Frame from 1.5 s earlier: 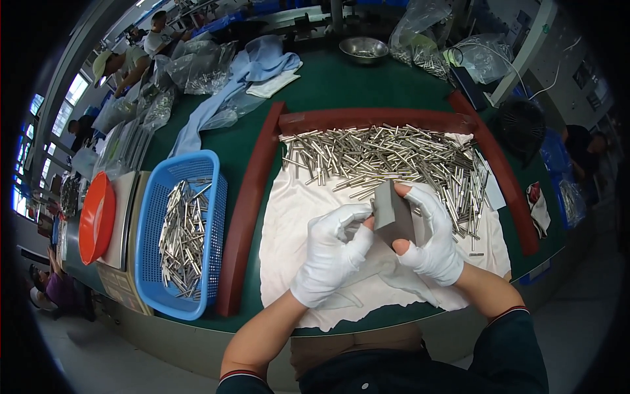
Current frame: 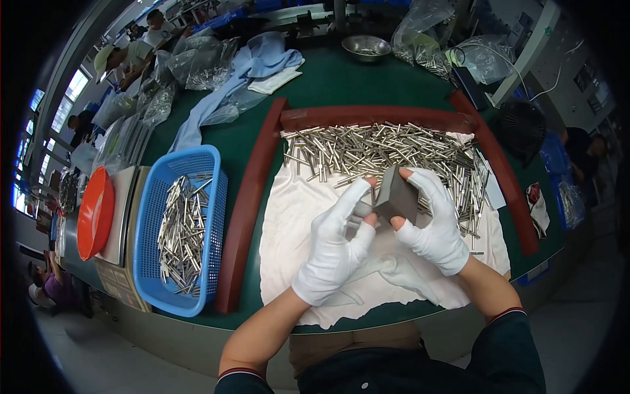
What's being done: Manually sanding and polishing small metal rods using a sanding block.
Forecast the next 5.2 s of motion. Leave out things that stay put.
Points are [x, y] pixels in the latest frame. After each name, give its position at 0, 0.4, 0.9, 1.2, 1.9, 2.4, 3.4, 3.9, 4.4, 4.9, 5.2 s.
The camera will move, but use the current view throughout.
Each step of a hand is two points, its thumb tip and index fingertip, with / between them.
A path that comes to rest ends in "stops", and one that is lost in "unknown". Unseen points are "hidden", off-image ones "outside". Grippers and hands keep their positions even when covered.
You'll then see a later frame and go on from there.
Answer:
gray sanding block: [396, 196] [399, 207] [398, 209] [397, 207] [395, 211] [409, 190] [418, 185] [407, 187] [390, 208] [403, 188] [411, 185]
small metal rod: [373, 197] [376, 200] [377, 203] [371, 198] [373, 206] [368, 199] [363, 194] [361, 194] [365, 199] [370, 205] [355, 191]
left hand: [366, 221]/[366, 176] [369, 224]/[366, 181] [368, 221]/[369, 182] [371, 224]/[356, 179] [371, 225]/[366, 187] [370, 217]/[349, 176] [369, 213]/[350, 176] [369, 216]/[353, 177] [362, 225]/[362, 181] [369, 227]/[361, 185] [362, 210]/[347, 172]
right hand: [387, 231]/[399, 177] [392, 241]/[399, 182] [391, 239]/[399, 184] [391, 233]/[402, 179] [384, 247]/[397, 187] [400, 218]/[414, 168] [410, 206]/[421, 161] [401, 215]/[413, 164] [383, 245]/[394, 185] [393, 218]/[411, 167] [401, 211]/[419, 164]

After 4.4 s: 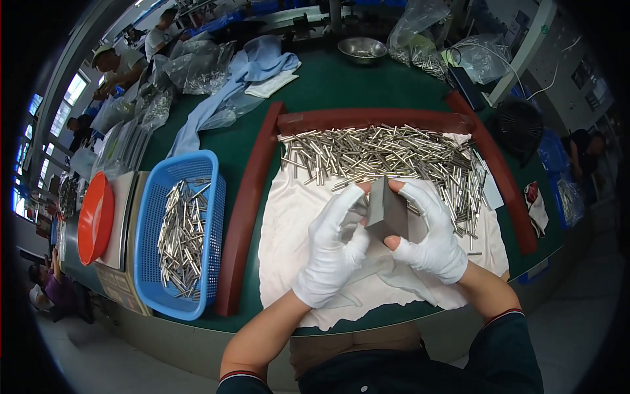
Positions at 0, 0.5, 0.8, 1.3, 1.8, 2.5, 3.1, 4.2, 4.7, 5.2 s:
gray sanding block: [387, 210] [399, 189] [407, 186] [408, 203] [393, 239] hidden hidden [409, 232] [393, 259] [391, 263]
small metal rod: [362, 201] [366, 207] [352, 193] [359, 198] [362, 197] [379, 190] hidden hidden hidden [367, 204]
left hand: [359, 227]/[358, 183] [366, 229]/[357, 188] [359, 212]/[343, 174] [358, 215]/[355, 183] [347, 210]/[356, 195] [359, 195]/[368, 192] [363, 197]/[371, 199] [361, 187]/[371, 189] [359, 200]/[369, 188] [374, 226]/[369, 182]
right hand: [380, 247]/[390, 187] [389, 220]/[407, 168] [397, 212]/[415, 165] [429, 219]/[399, 159] [414, 252]/[378, 179] unknown

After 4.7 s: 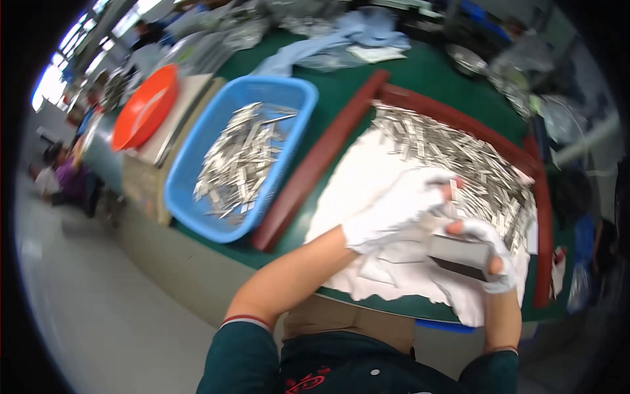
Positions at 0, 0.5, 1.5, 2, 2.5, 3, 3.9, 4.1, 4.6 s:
gray sanding block: [460, 257] [463, 258] [475, 211] [473, 213] [473, 215] [477, 213] [476, 211] [474, 221] [480, 211]
left hand: [456, 192]/[459, 186] [462, 219]/[460, 181] [449, 217]/[456, 173] [444, 222]/[469, 176] [446, 218]/[472, 181] [446, 223]/[472, 186] [447, 223]/[470, 181] stops
right hand: [495, 267]/[446, 228] [497, 269]/[443, 229] [463, 233]/[486, 185] [463, 239]/[485, 187] [462, 243]/[485, 188] [462, 244]/[488, 190] [459, 243]/[485, 192] [457, 246]/[489, 193] [466, 236]/[495, 187]

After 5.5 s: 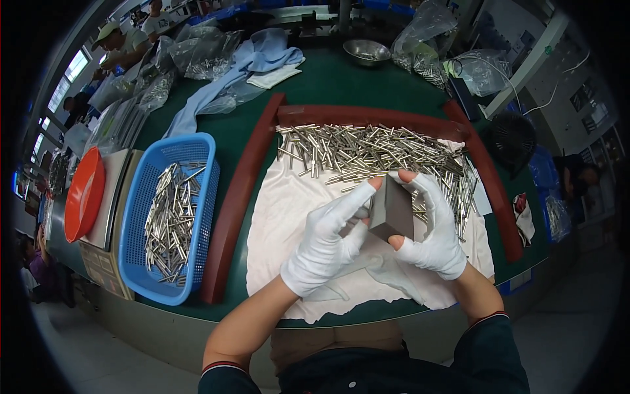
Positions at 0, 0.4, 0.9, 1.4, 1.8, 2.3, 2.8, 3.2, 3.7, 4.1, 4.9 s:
gray sanding block: [391, 210] [394, 206] [403, 188] [393, 196] [390, 199] [391, 202] [400, 191] [395, 195] [396, 195] [389, 205] [399, 184]
left hand: [357, 224]/[375, 177] [358, 224]/[375, 178] [367, 221]/[358, 169] [369, 223]/[359, 172] [367, 221]/[364, 171] [366, 224]/[367, 178] [370, 218]/[357, 171] [369, 219]/[355, 171] [367, 220]/[360, 171] [367, 222]/[366, 173] [375, 223]/[365, 178]
right hand: [386, 236]/[401, 172] [390, 234]/[401, 167] [396, 213]/[415, 153] [388, 222]/[402, 163] [384, 227]/[396, 167] [384, 227]/[399, 167] [392, 212]/[410, 159] [386, 216]/[405, 163] [390, 214]/[406, 163] [382, 227]/[400, 168] [393, 218]/[407, 165]

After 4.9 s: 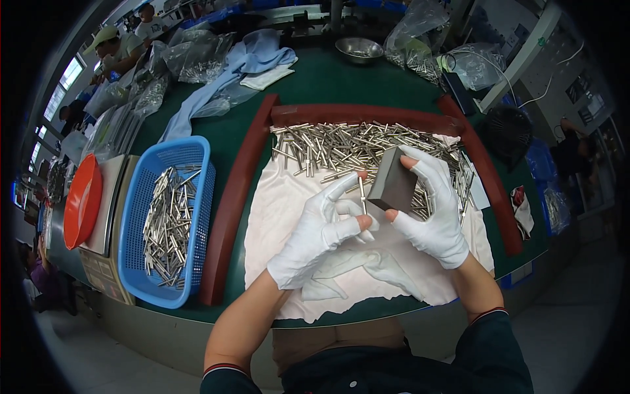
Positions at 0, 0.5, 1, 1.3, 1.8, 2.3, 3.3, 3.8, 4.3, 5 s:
gray sanding block: [393, 181] [384, 187] [385, 188] [382, 191] [391, 186] [386, 194] [396, 180] [388, 184] [397, 183] [388, 184]
small metal rod: [362, 196] [368, 214] [363, 207] [367, 217] [363, 200] [362, 198] [359, 193] [364, 199] [369, 201] [368, 206]
left hand: [370, 220]/[359, 176] [373, 231]/[369, 189] [368, 229]/[365, 188] [373, 234]/[373, 192] [366, 222]/[365, 183] [370, 227]/[368, 187] [367, 222]/[359, 174] [370, 224]/[363, 178] [369, 228]/[367, 187] [369, 226]/[365, 187]
right hand: [388, 215]/[401, 161] [387, 222]/[390, 171] [382, 224]/[395, 168] [379, 227]/[391, 171] [387, 218]/[405, 173] [384, 222]/[400, 182] [391, 209]/[411, 164] [384, 216]/[401, 168] [390, 210]/[412, 156] [383, 218]/[398, 163]

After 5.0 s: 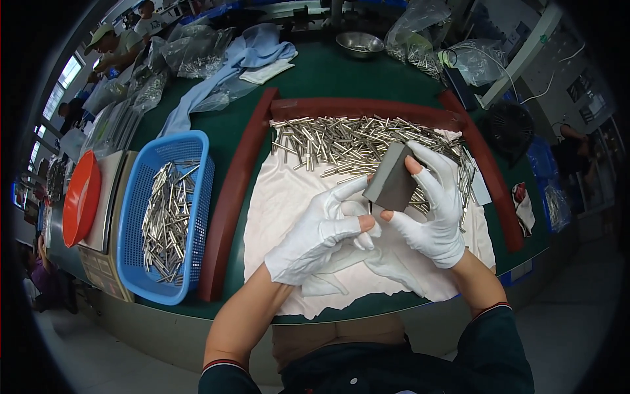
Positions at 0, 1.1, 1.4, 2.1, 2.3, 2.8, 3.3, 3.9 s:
gray sanding block: [391, 178] [389, 183] [391, 177] [403, 168] [408, 171] [409, 174] [401, 172] [417, 157]
small metal rod: [370, 200] [368, 198] [370, 195] [376, 189] [373, 187] [368, 188] [363, 188] [328, 164]
left hand: [371, 221]/[367, 181] [374, 225]/[366, 182] [378, 216]/[368, 177] [378, 216]/[383, 179] [377, 214]/[381, 174] [381, 216]/[382, 174] [371, 216]/[359, 168] [333, 191]/[320, 145]
right hand: [385, 213]/[401, 157] [391, 213]/[399, 162] [391, 212]/[401, 159] [408, 191]/[418, 149] [411, 187]/[423, 156] [410, 195]/[424, 158] [401, 199]/[417, 152] [409, 187]/[429, 139]

